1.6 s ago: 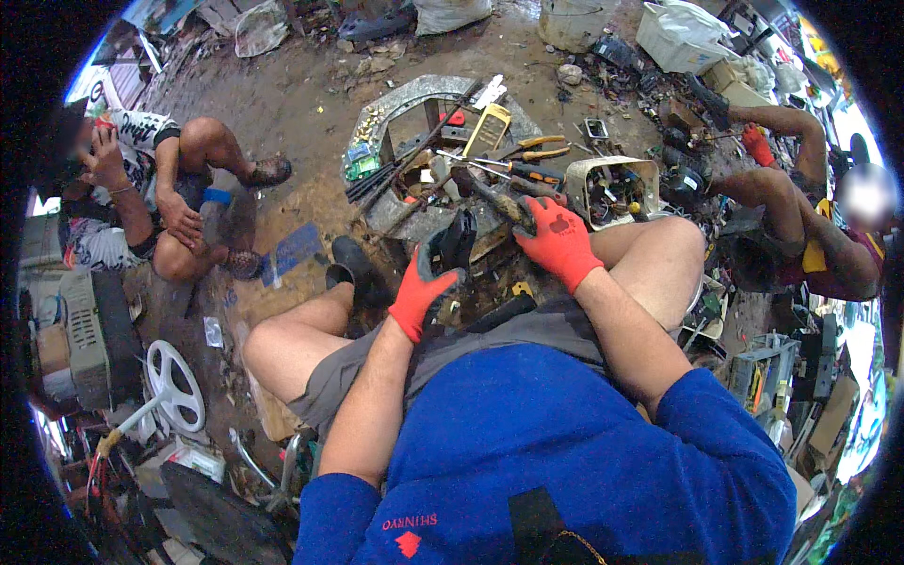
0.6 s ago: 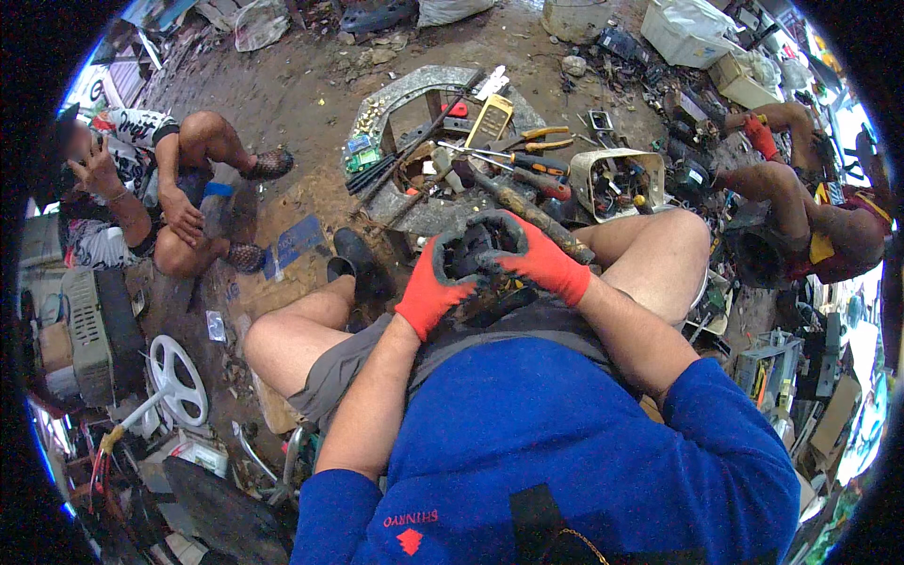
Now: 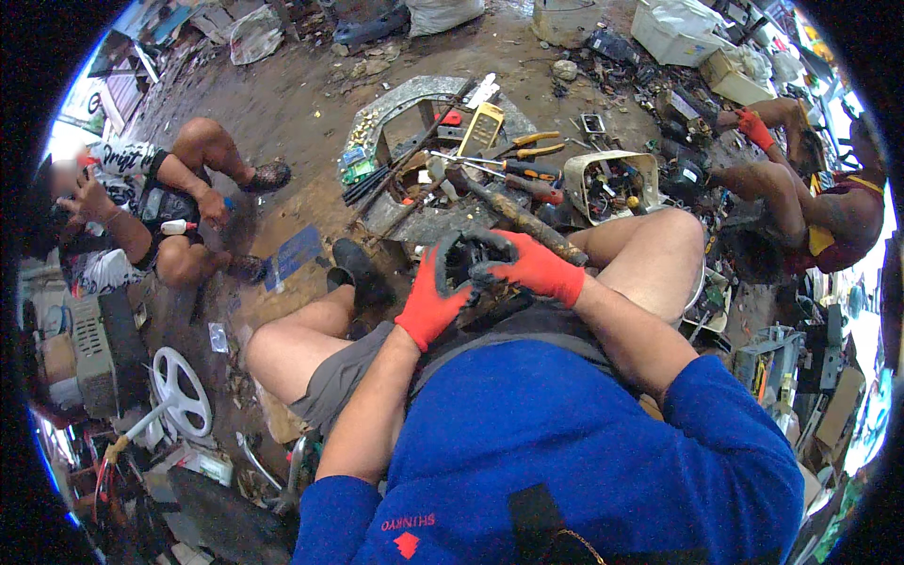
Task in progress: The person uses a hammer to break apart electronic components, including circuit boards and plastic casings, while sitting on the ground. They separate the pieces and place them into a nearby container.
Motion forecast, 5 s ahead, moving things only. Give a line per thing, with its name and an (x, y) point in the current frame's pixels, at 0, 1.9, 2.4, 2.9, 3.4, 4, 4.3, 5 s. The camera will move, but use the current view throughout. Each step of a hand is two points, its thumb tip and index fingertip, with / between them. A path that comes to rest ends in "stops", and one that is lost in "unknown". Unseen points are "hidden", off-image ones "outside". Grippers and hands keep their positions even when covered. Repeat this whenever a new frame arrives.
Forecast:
claw hammer: (516, 215) (516, 215) (516, 215) (516, 215) (516, 215) (483, 202) (483, 201) (470, 204)
black computer mouse body: (462, 263) (456, 269) (446, 257) (418, 251) (449, 238) (434, 231) stops
left hand: (470, 288)/(448, 240) (454, 257)/(459, 240) (429, 233)/(433, 222) (373, 231)/(397, 217) (444, 265)/(417, 232) (441, 253)/(404, 230) (438, 257)/(406, 234) (436, 259)/(403, 239)
right hand: (484, 273)/(471, 239) (465, 271)/(453, 234) (453, 275)/(442, 225) (447, 293)/(443, 232) (487, 235)/(486, 203) (526, 250)/(533, 217) (516, 270)/(527, 227) (513, 262)/(521, 221)

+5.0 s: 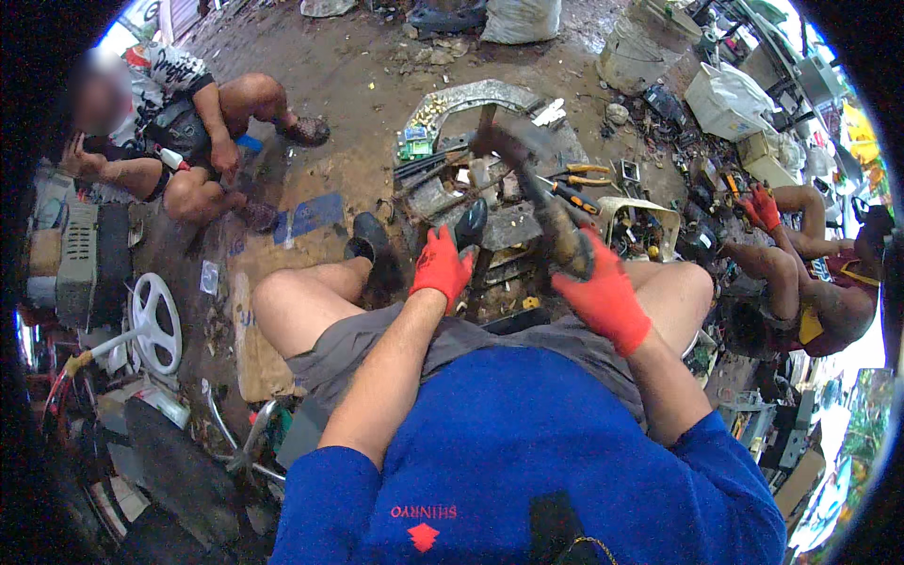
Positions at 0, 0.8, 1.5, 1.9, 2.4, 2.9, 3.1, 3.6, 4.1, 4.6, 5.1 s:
claw hammer: (544, 209) (540, 230) (555, 218) (544, 213) (562, 232) (536, 247) (536, 247) (531, 244) (523, 247) (531, 243) (526, 250)
left hand: (468, 254)/(442, 226) (478, 264)/(453, 238) (476, 262)/(455, 240) (478, 261)/(455, 240) (479, 254)/(451, 231) (467, 247)/(420, 230) (472, 256)/(424, 231) (466, 245)/(470, 253) (473, 248)/(458, 244) (472, 252)/(450, 244) (473, 253)/(450, 244)
right hand: (556, 274)/(570, 240) (554, 281)/(570, 250) (559, 282)/(571, 253) (557, 273)/(567, 236) (565, 283)/(576, 256) (549, 305)/(555, 285) (548, 306)/(554, 286) (546, 298)/(555, 278) (541, 297)/(552, 276) (548, 294)/(557, 268) (551, 298)/(558, 269)

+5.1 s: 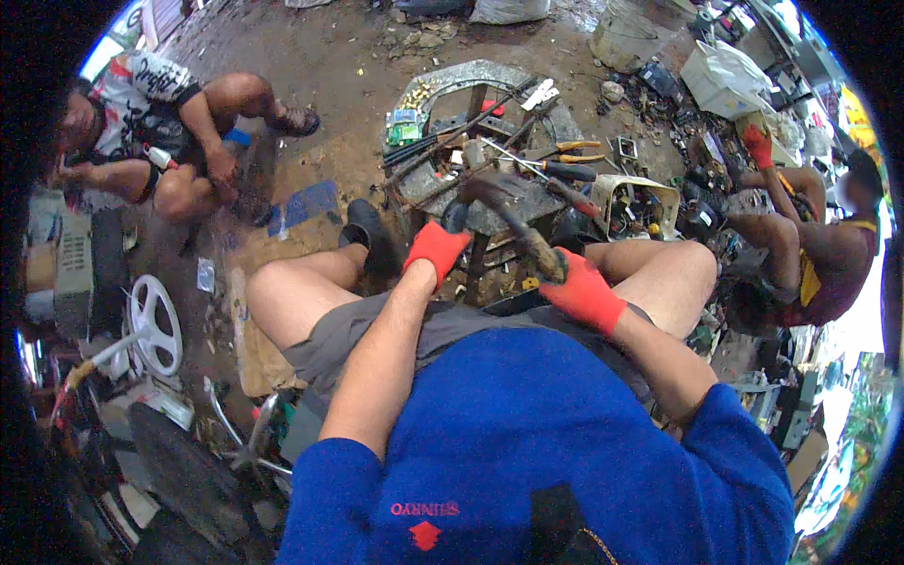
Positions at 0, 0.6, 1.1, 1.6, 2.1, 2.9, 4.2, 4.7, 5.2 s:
claw hammer: (520, 232) (532, 199) (534, 214) (580, 146) (592, 157) stops
black computer mouse body: (455, 218) (459, 218) (459, 219) (462, 215) (466, 214) (488, 228) (514, 215) stops
black mouse top shell: hidden hidden hidden hidden hidden hidden (471, 226) (452, 211) (454, 208)
left hand: (466, 236)/(443, 229) (469, 241)/(446, 233) (468, 243)/(445, 228) (462, 226)/(457, 212) (474, 220)/(477, 201) (491, 231)/(491, 218) (453, 224)/(472, 208) (448, 218)/(428, 197) (447, 214)/(414, 203)
right hand: (548, 280)/(554, 250) (552, 260)/(556, 236) (550, 270)/(556, 243) (584, 171)/(604, 155) (552, 196)/(574, 149) (497, 260)/(502, 190) (524, 234)/(506, 206) (535, 210)/(512, 209) (539, 211)/(511, 208)

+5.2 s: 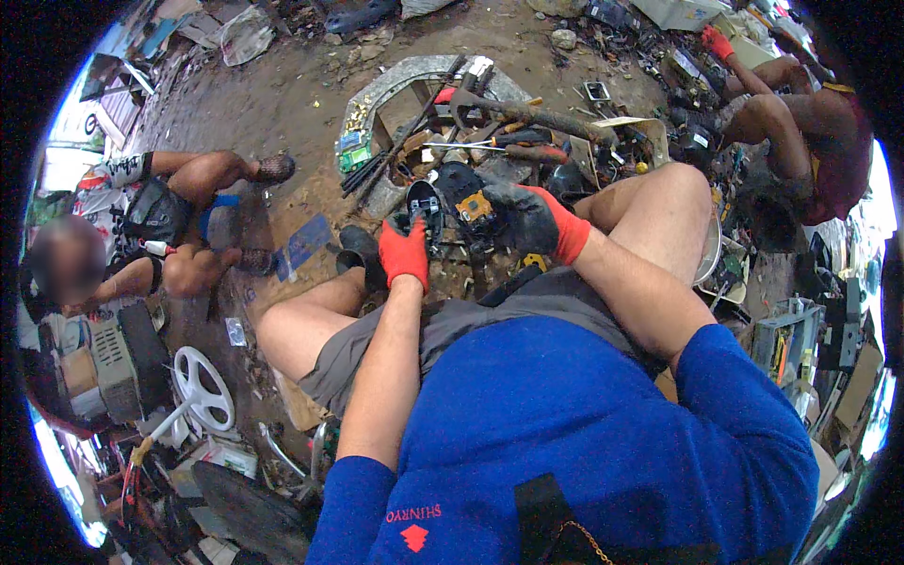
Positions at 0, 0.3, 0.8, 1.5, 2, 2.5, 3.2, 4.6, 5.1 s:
black computer mouse body: (468, 202) (469, 203) (454, 232) (417, 243) (433, 253) (437, 254) (439, 261) (417, 241) (414, 244)
small orange and green circuit board: (473, 208) (474, 208) (458, 238) (421, 250) (433, 261) (437, 263) (439, 266) (420, 250) (418, 255)
left hand: (420, 218)/(389, 217) (419, 220)/(387, 218) (415, 219)/(425, 194) (384, 214)/(413, 199) (407, 215)/(435, 206) (419, 221)/(449, 218) (436, 233)/(461, 223) (386, 212)/(426, 192) (387, 217)/(420, 195)
right hand: (497, 191)/(470, 196) (495, 189)/(469, 194) (477, 215)/(452, 219) (472, 274)/(446, 223) (467, 289)/(444, 261) (463, 297)/(445, 256) (461, 268)/(447, 246) (474, 226)/(454, 195) (475, 233)/(463, 206)

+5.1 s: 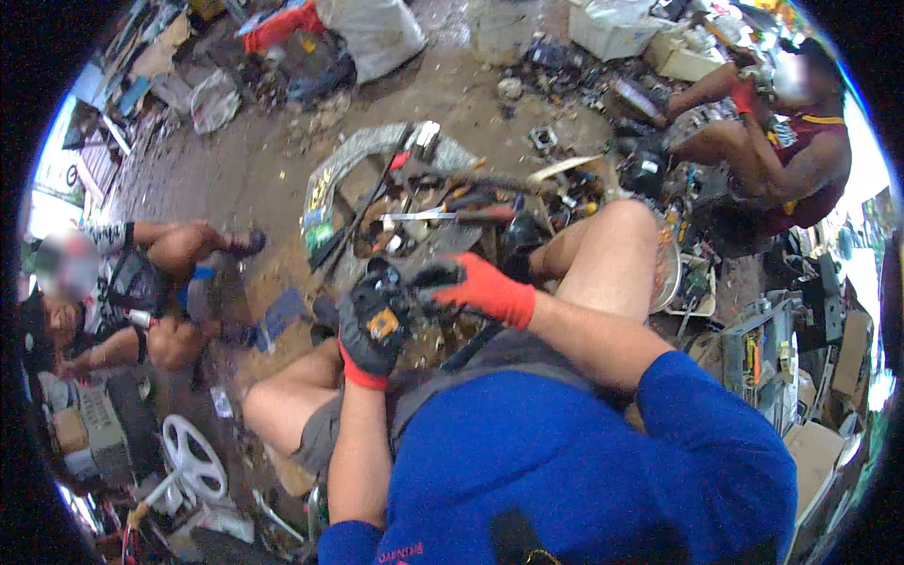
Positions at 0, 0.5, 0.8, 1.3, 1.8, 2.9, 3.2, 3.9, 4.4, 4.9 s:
black computer mouse body: (379, 315) (376, 316) (383, 310) (382, 315) (368, 314) (343, 320) (366, 320) (369, 317) (361, 316) (347, 319)
small orange and green circuit board: (383, 325) (379, 325) (388, 318) (388, 323) (374, 317) (345, 322) (370, 326) (374, 323) (365, 319) (353, 321)
left hand: (351, 292)/(380, 269) (342, 293)/(376, 269) (351, 291)/(377, 269) (344, 293)/(383, 274) (326, 301)/(356, 280) (328, 297)/(346, 282) (330, 295)/(357, 270) (327, 295)/(360, 271) (316, 299)/(345, 270) (303, 304)/(326, 279)
right hand: (432, 300)/(419, 276) (472, 284)/(452, 254) (495, 199)/(485, 185) (420, 352)/(397, 314) (424, 358)/(401, 326) (453, 256)/(441, 257) (466, 226)/(456, 238) (443, 263)/(426, 269) (477, 244)/(471, 208) (502, 229)/(485, 196)

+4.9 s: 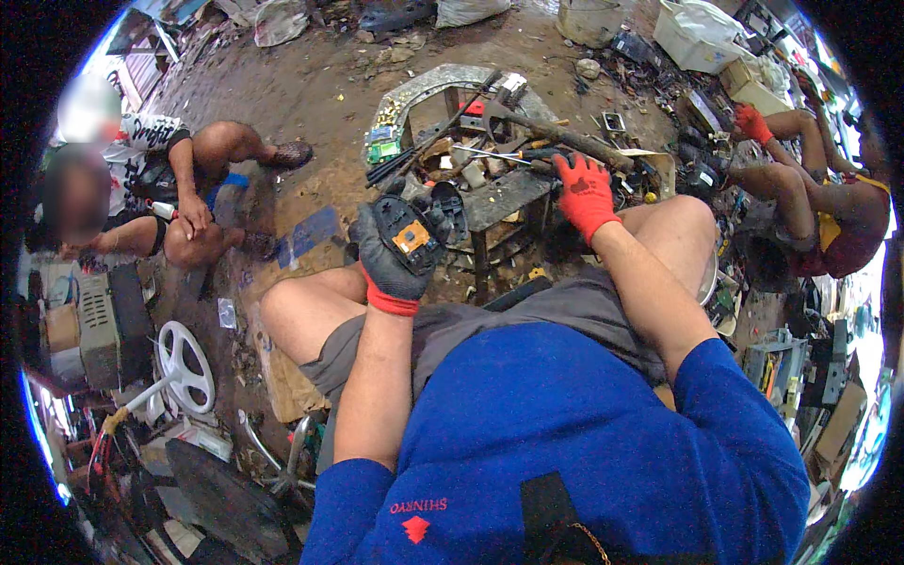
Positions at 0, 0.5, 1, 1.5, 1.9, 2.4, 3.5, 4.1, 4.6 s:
black computer mouse body: (407, 233) (401, 230) (364, 224) (371, 225) (373, 225) (382, 224) (434, 233) (452, 245) (448, 242)
small orange and green circuit board: (412, 237) (407, 235) (371, 226) (378, 227) (373, 225) (391, 224) (437, 237) (453, 250) (472, 231)
long screwdriver with reddish handle: (523, 162) (515, 162) (500, 259) (494, 262) (484, 259) (496, 242) (509, 178) stops
left hand: (363, 209)/(397, 187) (352, 210)/(388, 192) (317, 216)/(342, 182) (327, 215)/(347, 189) (350, 211)/(344, 194) (375, 216)/(373, 195) (407, 194)/(440, 186) (431, 205)/(469, 204) (432, 198)/(469, 193)
right hand: (567, 192)/(559, 156) (547, 210)/(555, 174) (556, 291)/(539, 250) (546, 290)/(527, 248) (518, 276)/(502, 258) (539, 259)/(527, 226) (485, 265)/(466, 216) (482, 276)/(465, 238) (496, 230)/(482, 216)

